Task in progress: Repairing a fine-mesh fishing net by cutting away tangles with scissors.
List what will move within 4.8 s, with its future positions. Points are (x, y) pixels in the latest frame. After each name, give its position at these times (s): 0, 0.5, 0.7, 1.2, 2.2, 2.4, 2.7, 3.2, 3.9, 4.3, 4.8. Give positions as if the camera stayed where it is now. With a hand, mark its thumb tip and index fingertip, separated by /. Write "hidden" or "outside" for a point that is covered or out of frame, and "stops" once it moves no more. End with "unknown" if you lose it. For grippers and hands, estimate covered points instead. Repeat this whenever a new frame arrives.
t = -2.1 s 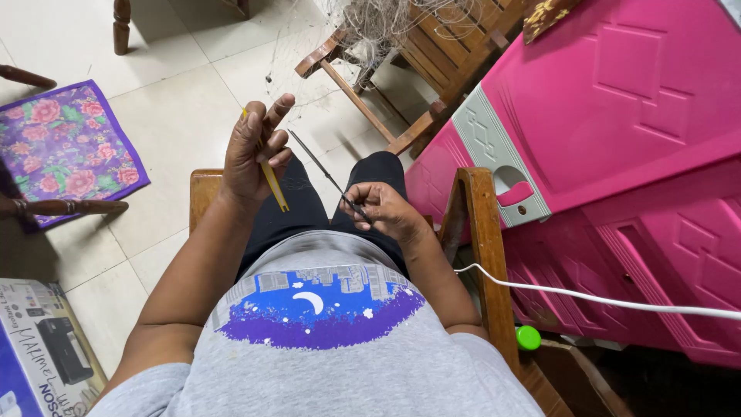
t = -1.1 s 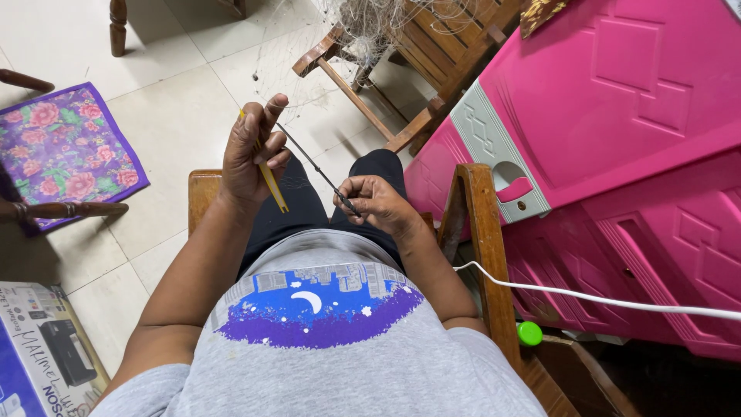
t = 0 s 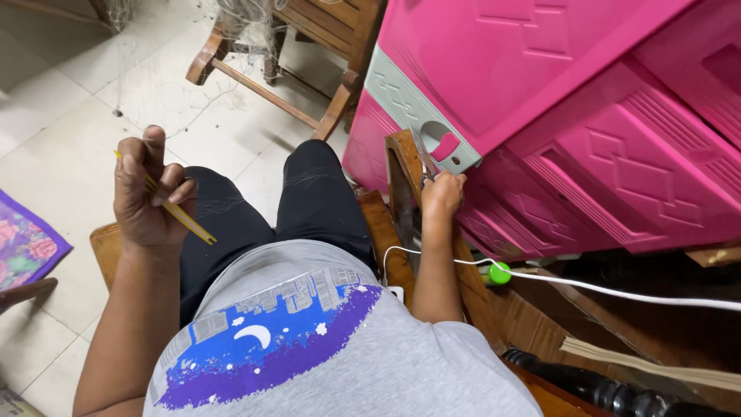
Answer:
black-handled metal scissors: (421, 158) (428, 161) (418, 172) stops
yellow netting needle: (166, 202) (158, 211) (201, 211) (210, 184) (254, 175) (258, 165) (237, 143) (219, 171) (244, 195) (243, 195) (218, 159)
tangled fine-mesh fishing net: (249, 23) (244, 15) outside outside outside outside outside (267, 15) (259, 7) (260, 5) outside
left hand: (131, 157)/(134, 175) (123, 172)/(125, 187) (182, 170)/(176, 183) (196, 138)/(189, 152) (283, 134)/(245, 162) (251, 104)/(245, 128) (240, 84)/(209, 101) (220, 122)/(190, 148) (256, 150)/(225, 180) (252, 153)/(223, 186) (226, 113)/(201, 150)
right hand: (426, 181)/(435, 177) (427, 180)/(441, 170) (339, 169)/(335, 159) (292, 158)/(287, 177) (303, 135)/(288, 128) (331, 141)/(319, 143) (353, 138)/(344, 141) (391, 123)/(389, 117) (424, 107)/(425, 100) (424, 106)/(427, 98) (439, 112)/(443, 104)

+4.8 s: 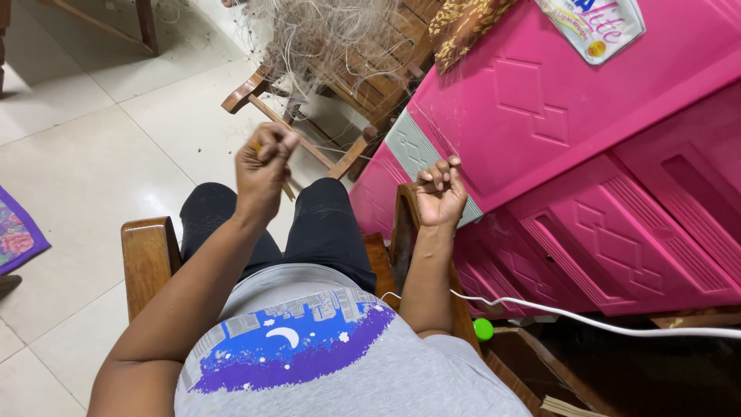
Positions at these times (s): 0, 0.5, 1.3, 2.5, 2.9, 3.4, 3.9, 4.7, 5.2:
black-handled metal scissors: (435, 212) (435, 212) (435, 212) (435, 212) (435, 212) (435, 212) (433, 215) (432, 217) (377, 197)
yellow netting needle: (276, 171) (218, 161) (212, 170) (300, 178) (282, 187) (273, 195) (286, 190) (283, 195) (272, 195)
tangled fine-mesh fishing net: (328, 46) (314, 39) (324, 50) (352, 82) (351, 75) (330, 69) (324, 73) stops
left hand: (292, 134)/(264, 162) (202, 107)/(184, 144) (201, 121)/(181, 150) (316, 136)/(322, 137) (291, 147)/(291, 146) (282, 153)/(279, 156) (289, 144)/(292, 151) (288, 151)/(285, 156) (276, 151)/(274, 155)
right hand: (453, 166)/(458, 160) (467, 175)/(472, 168) (455, 179)/(461, 175) (412, 177)/(419, 185) (399, 158)/(411, 154) (376, 144)/(380, 131) (428, 237)/(437, 229) (436, 241)/(445, 243) (372, 238)/(366, 232)

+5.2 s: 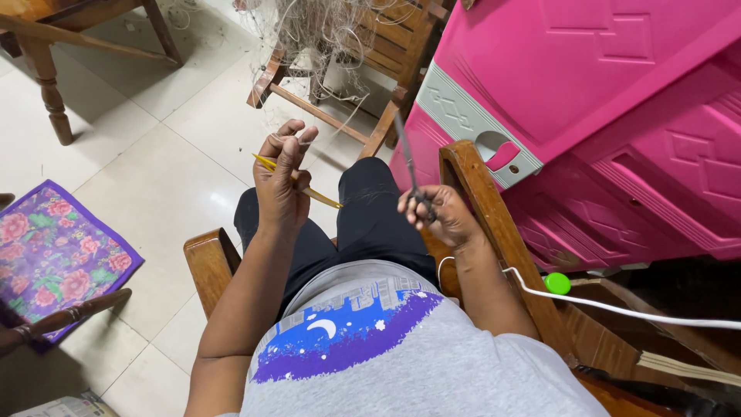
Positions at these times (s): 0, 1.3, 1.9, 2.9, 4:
black-handled metal scissors: (410, 164) (360, 169) (396, 173) (363, 125) (345, 126)
left hand: (293, 139)/(292, 144) (293, 141)/(292, 146) (295, 141)/(292, 147) (314, 147)/(306, 154) (319, 147)/(313, 156)
right hand: (413, 208)/(406, 203) (382, 207)/(387, 211) (392, 206)/(396, 206) (350, 148)/(348, 137) (357, 147)/(364, 149)

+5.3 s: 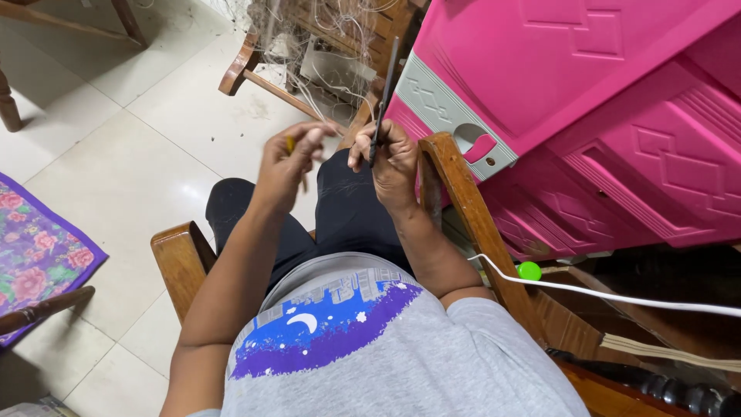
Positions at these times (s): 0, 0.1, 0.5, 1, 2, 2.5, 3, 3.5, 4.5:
black-handled metal scissors: (383, 104) (379, 105) (396, 92) (381, 113) (383, 107) (386, 107) (372, 122) (398, 123) (369, 126)
yellow netting needle: (298, 162) (312, 157) (299, 154) (314, 173) (313, 167) (312, 168) (321, 191) (321, 190) (324, 185)
tangled fine-mesh fishing net: (318, 41) (310, 38) (305, 43) (303, 43) (304, 40) (309, 39) (309, 39) (306, 38) (314, 40)
left hand: (320, 132)/(331, 126) (333, 126)/(343, 115) (339, 150)/(325, 147) (326, 137)/(317, 138) (336, 154)/(312, 149) (327, 152)/(302, 143) (317, 139)/(296, 141) (325, 142)/(297, 146) (319, 135)/(301, 139)
right hand: (355, 136)/(362, 144) (355, 139)/(361, 142) (366, 139)/(368, 149) (352, 157)/(354, 162) (359, 153)/(358, 157) (358, 151)/(359, 151) (354, 150)/(354, 144) (340, 146)/(339, 137) (324, 155)/(325, 150)

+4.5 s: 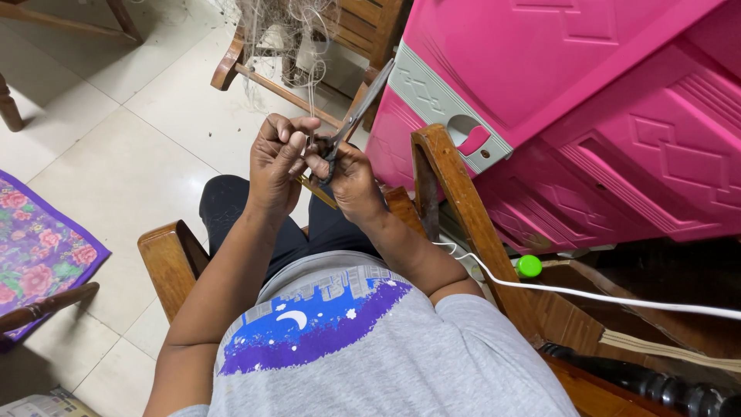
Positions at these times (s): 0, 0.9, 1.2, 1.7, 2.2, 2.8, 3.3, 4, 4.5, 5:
black-handled metal scissors: (352, 122) (384, 84) (385, 85) (383, 92) (374, 103) (377, 98) (306, 79) (314, 97) (349, 87) (363, 71)
yellow netting needle: (308, 184) (305, 199) (308, 200) (305, 195) (305, 192) (304, 194) (291, 188) (284, 186) (279, 174) (282, 166)
tangled fine-mesh fishing net: (289, 32) (291, 27) (293, 24) (286, 26) (281, 29) (281, 23) (274, 19) (269, 24) (272, 22) (285, 19)
left hand: (300, 132)/(283, 137) (290, 143)/(271, 145) (287, 138)/(266, 142) (294, 140)/(272, 145) (293, 140)/(271, 147) (295, 133)/(277, 142) (291, 134)/(277, 142) (290, 135)/(259, 130) (296, 141)/(260, 134) (307, 143)/(268, 134)
right hand: (305, 154)/(307, 147) (325, 121)/(324, 120) (330, 121)/(328, 120) (324, 127)/(323, 122) (311, 136)/(313, 131) (320, 131)/(319, 129) (302, 118)/(314, 122) (303, 127)/(314, 133) (312, 128)/(318, 128) (331, 134)/(331, 136)

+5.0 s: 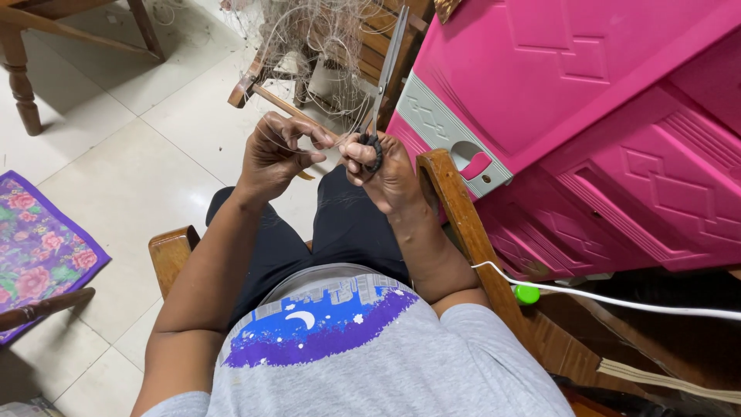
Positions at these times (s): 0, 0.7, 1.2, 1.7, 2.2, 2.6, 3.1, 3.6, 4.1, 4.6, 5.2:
black-handled metal scissors: (381, 93) (386, 101) (359, 121) (368, 115) (362, 135) (357, 138) (355, 138) (363, 142) (377, 140) (379, 141) (383, 142)
yellow netting needle: (301, 174) (312, 168) (321, 203) (318, 207) (315, 212) (308, 209) (306, 212) (303, 218) (297, 217) stops
tangled fine-mesh fishing net: (316, 44) (320, 46) (312, 52) (305, 63) (305, 64) (304, 62) (298, 56) (296, 54) (296, 53) (299, 64) (298, 60)
left hand: (326, 154)/(291, 143) (332, 148)/(302, 142) (321, 143)/(312, 141) (311, 146)/(302, 148) (290, 144)/(289, 156) (288, 143)/(284, 154) (282, 143)/(279, 156) (280, 147)/(276, 159) stops
right hand: (348, 148)/(348, 149) (354, 160)/(352, 162) (338, 147)/(341, 143) (331, 137)/(335, 143) (338, 144)/(341, 153) (337, 146)/(340, 156) (335, 146)/(337, 155) (334, 150)/(336, 159) (336, 149)/(340, 159) (338, 153)/(340, 159) (343, 152)/(345, 156)

